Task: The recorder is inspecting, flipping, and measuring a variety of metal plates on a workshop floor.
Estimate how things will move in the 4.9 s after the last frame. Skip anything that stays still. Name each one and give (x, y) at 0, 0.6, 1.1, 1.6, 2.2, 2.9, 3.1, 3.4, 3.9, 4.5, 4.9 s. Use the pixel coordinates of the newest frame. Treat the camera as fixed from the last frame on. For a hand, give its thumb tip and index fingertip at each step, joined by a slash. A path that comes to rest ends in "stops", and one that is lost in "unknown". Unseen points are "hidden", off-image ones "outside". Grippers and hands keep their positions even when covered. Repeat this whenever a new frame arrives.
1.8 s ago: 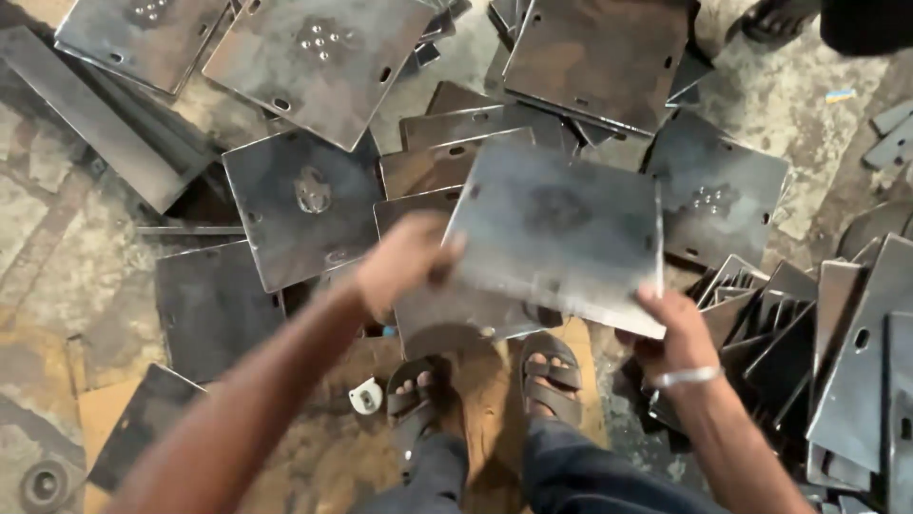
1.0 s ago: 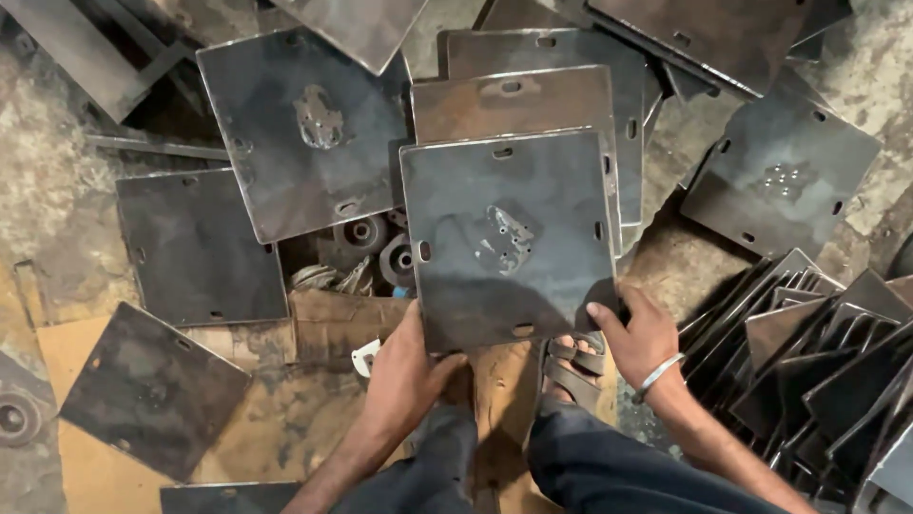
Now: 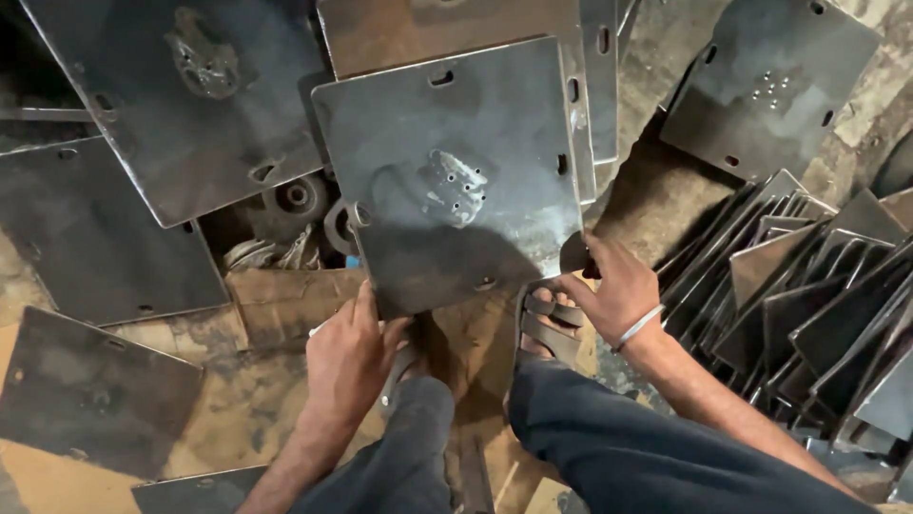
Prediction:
blue-grey square steel plate with drilled centre holes: (456, 183) (448, 189) (459, 188) (457, 188) (457, 191) (458, 187) (455, 182) (461, 205) (478, 228) (479, 240) (469, 229)
grey-brown slotted steel plate: (448, 224) (448, 224) (448, 224) (448, 224) (448, 224) (448, 224) (448, 224) (448, 224) (448, 224) (448, 224) (429, 97)
left hand: (406, 323)/(370, 281) (400, 326)/(368, 285) (400, 323)/(373, 310) (381, 299)/(341, 262) (364, 220)/(339, 229) (361, 211)/(340, 224) (360, 209)/(338, 222) (381, 251)/(361, 269) (355, 282)/(344, 273) (412, 360)/(392, 332) (437, 367)/(392, 310)
right hand: (561, 278)/(585, 237) (561, 284)/(581, 242) (557, 283)/(581, 243) (560, 265)/(584, 220) (559, 172)/(579, 168) (564, 166)/(582, 162) (563, 163)/(581, 155) (566, 165)/(582, 162) (571, 145)/(585, 128) (557, 208)/(601, 158) (564, 258)/(605, 213)

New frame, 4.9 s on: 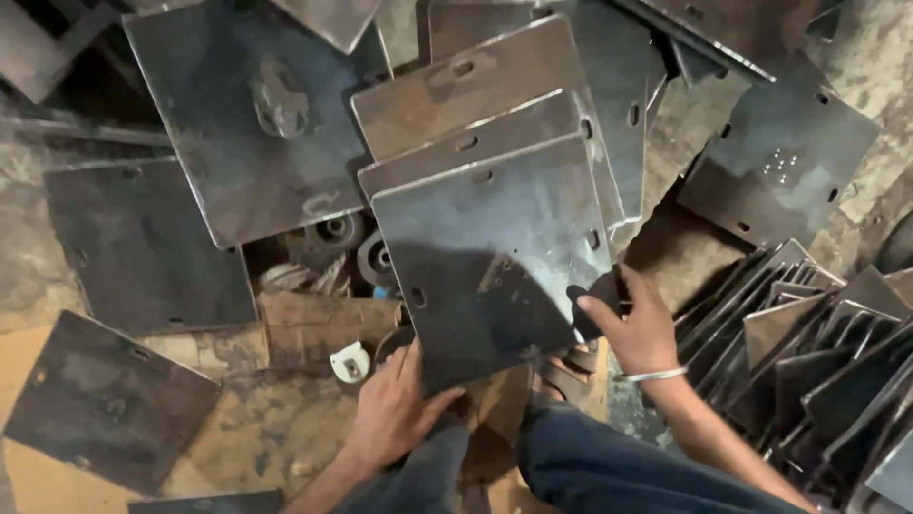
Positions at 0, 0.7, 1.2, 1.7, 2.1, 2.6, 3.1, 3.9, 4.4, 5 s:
blue-grey square steel plate with drilled centre holes: (496, 264) (501, 263) (499, 255) (489, 245) (488, 238) (487, 241) (490, 237) (498, 237) (500, 238) (492, 241)
left hand: (457, 394)/(418, 335) (421, 375)/(402, 328) (424, 365)/(388, 312) (428, 368)/(394, 321) (420, 363)/(394, 315) (417, 361)/(395, 318) (418, 363)/(404, 336) (418, 361)/(403, 336) (414, 366)/(403, 344) (418, 368)/(399, 352)
right hand: (583, 298)/(621, 260) (564, 361)/(593, 309) (555, 364)/(587, 296) (556, 343)/(599, 272) (569, 335)/(595, 283) (571, 332)/(592, 289) (578, 333)/(600, 299) stops

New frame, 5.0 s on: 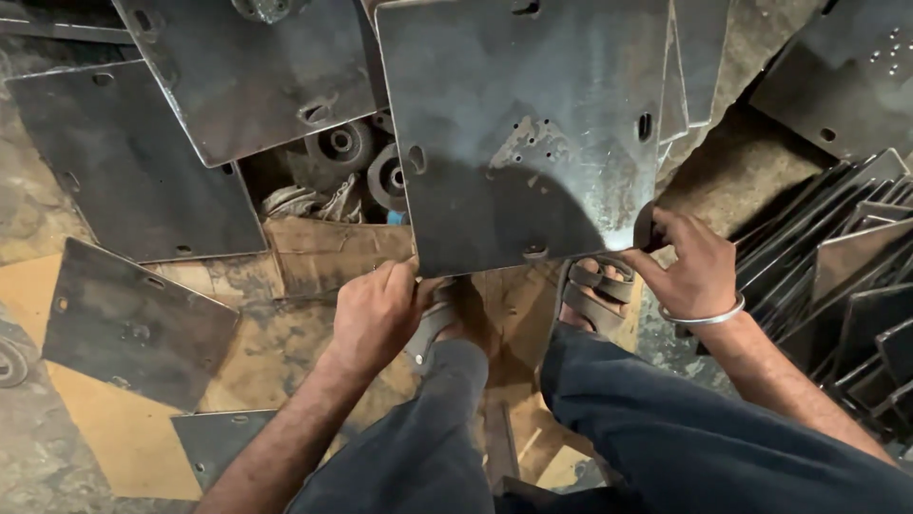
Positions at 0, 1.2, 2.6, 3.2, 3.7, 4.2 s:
blue-grey square steel plate with drilled centre holes: (528, 137) (542, 162) (515, 163) (507, 169) (512, 169) (508, 158)
left hand: (436, 286)/(415, 269) (442, 310)/(425, 282) (523, 305)/(531, 270) (518, 315)/(529, 281) (511, 319)/(522, 288) (475, 295)/(477, 264)
right hand: (625, 254)/(652, 215) (543, 37)/(561, 19) (506, 47)/(514, 20) (502, 41)/(516, 23) (631, 56)/(639, 27) (634, 77)/(646, 45)

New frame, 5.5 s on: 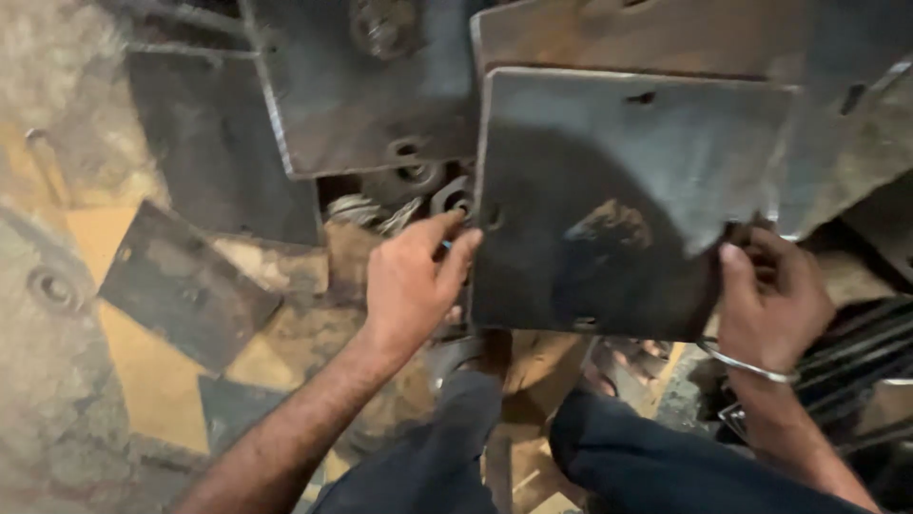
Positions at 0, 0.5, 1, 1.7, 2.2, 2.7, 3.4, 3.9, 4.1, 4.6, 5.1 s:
blue-grey square steel plate with drilled centre holes: (616, 210) (610, 226) (609, 226) (610, 223) (615, 227) (628, 211) (638, 193) (654, 190) (640, 195) (641, 200) (640, 205)
left hand: (487, 254)/(468, 226) (506, 220)/(472, 225) (499, 221)/(468, 227) (501, 220)/(469, 235) (498, 231)/(472, 245) (498, 279)/(480, 234) (506, 205)/(469, 202) (529, 185)/(497, 180) (525, 192)/(493, 191) (525, 187)/(496, 193) (523, 191)/(491, 197)
right hand: (730, 253)/(748, 244) (730, 241)/(751, 241) (729, 241)/(749, 240) (730, 243)/(748, 240) (717, 208)/(731, 163) (643, 284)/(667, 267) (631, 343)/(630, 326) (632, 328)/(634, 318) (621, 337)/(621, 315) (621, 336)/(617, 312) (620, 341)/(618, 325)

